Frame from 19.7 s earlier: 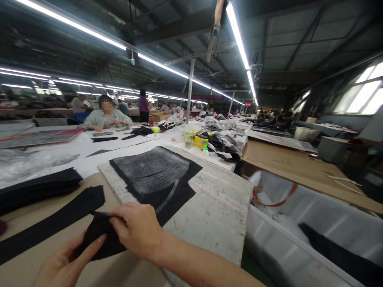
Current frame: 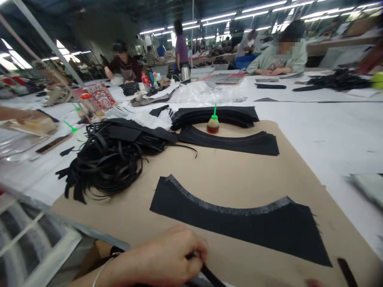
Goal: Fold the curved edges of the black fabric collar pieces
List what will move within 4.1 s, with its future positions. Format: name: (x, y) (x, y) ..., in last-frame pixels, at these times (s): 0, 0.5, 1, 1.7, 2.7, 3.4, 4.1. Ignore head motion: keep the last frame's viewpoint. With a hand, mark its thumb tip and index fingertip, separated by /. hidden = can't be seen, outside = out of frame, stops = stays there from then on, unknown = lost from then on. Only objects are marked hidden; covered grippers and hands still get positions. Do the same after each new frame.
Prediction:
narrow black fabric strip: (214, 278) (207, 282) (233, 245) (224, 214) stops
left hand: (193, 263)/(206, 278) (191, 268)/(201, 272) (204, 232)/(202, 237) (204, 205)/(205, 208) (208, 207)/(208, 210) stops

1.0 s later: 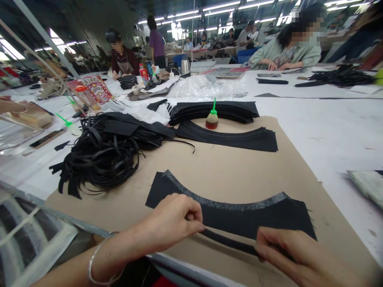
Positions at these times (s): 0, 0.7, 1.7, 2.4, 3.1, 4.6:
narrow black fabric strip: (230, 242) (222, 210) (225, 208) (224, 208) (223, 207) (215, 206)
left hand: (200, 228)/(199, 233) (202, 200)/(203, 204) (206, 202)/(206, 205) (205, 199)/(205, 206) (206, 201)/(205, 205) (226, 221)/(250, 212)

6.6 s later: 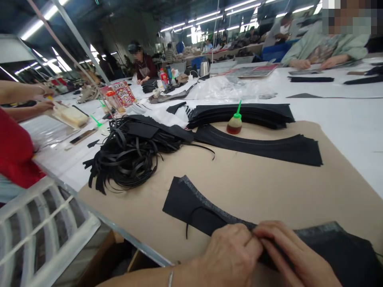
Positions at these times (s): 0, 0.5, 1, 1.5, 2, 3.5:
narrow black fabric strip: (252, 230) (238, 225) (236, 223) (237, 222) (231, 220) (203, 199)
left hand: (254, 255)/(261, 242) (201, 206)/(207, 207) (199, 204)/(204, 200) (198, 200)/(202, 199) (200, 200)/(201, 195) (189, 185)/(187, 180)

